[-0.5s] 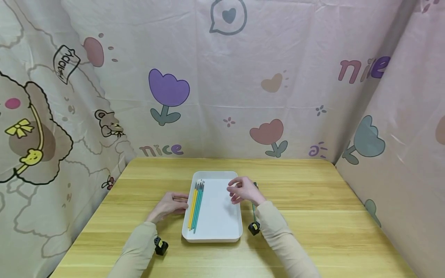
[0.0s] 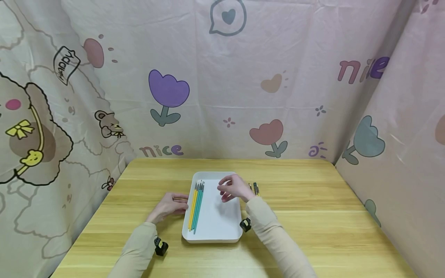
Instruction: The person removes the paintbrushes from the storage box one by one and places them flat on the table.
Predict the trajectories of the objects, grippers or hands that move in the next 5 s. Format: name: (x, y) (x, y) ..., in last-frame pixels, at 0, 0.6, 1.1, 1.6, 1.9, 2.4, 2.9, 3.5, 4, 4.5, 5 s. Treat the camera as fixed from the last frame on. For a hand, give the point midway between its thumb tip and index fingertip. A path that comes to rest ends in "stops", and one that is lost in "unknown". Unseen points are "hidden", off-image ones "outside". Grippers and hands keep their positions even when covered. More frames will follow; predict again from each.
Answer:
right hand: (213, 189) (206, 193) (204, 194) (200, 198) (200, 199) (199, 200) (198, 201) (198, 199) (198, 198) stops

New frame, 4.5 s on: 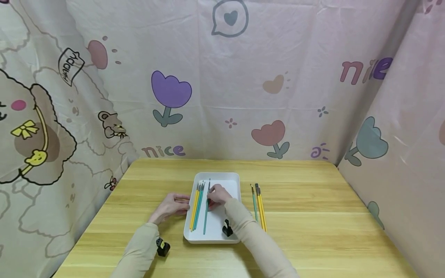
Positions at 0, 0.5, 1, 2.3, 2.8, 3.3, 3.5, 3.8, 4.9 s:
teal paintbrush with fine tip: (207, 207) (208, 206) (212, 205) (249, 198) (258, 200) (264, 203) (265, 205) (265, 206) (265, 209)
right hand: (202, 198) (202, 197) (207, 196) (245, 188) (255, 190) (260, 194) (260, 197) (260, 199) (260, 203)

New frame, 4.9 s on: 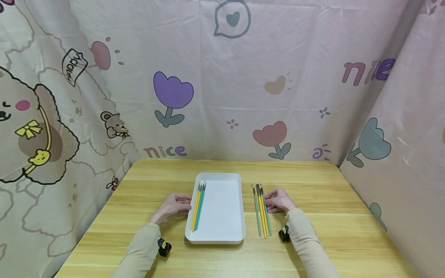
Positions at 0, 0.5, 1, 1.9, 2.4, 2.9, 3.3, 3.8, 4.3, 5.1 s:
right hand: (261, 203) (255, 195) (236, 188) (214, 187) (208, 188) (201, 195) (199, 200) stops

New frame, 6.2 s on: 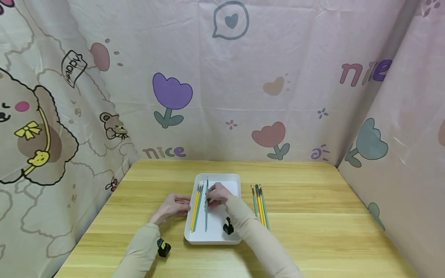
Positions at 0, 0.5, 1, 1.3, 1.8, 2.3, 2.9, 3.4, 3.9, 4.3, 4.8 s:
teal paintbrush with flat tip: (207, 204) (213, 201) (220, 199) (226, 200) (240, 197) (253, 198) (265, 199) (270, 201) (271, 204) (270, 207) (269, 208)
right hand: (201, 198) (206, 196) (212, 194) (218, 194) (233, 192) (246, 192) (259, 194) (265, 196) (265, 201) stops

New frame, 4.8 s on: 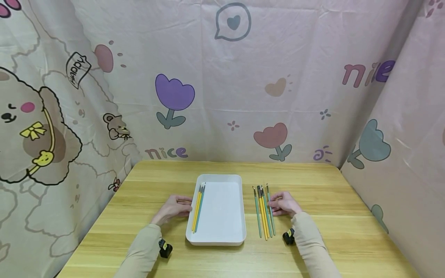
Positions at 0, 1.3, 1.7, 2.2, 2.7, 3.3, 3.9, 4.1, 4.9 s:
right hand: (265, 205) (264, 208) (264, 208) (263, 206) (257, 199) (247, 195) (233, 192) (228, 192) (211, 192)

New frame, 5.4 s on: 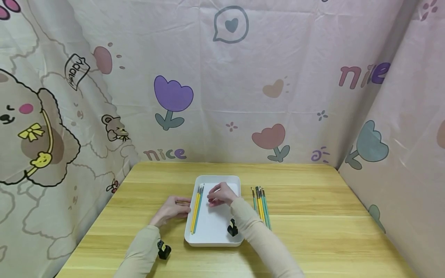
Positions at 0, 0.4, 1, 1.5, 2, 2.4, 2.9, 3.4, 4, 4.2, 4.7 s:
thin teal paintbrush: (199, 208) (199, 208) (199, 208) (199, 208) (199, 208) (199, 208) (200, 208) (205, 208) (207, 206) (208, 206) (211, 206)

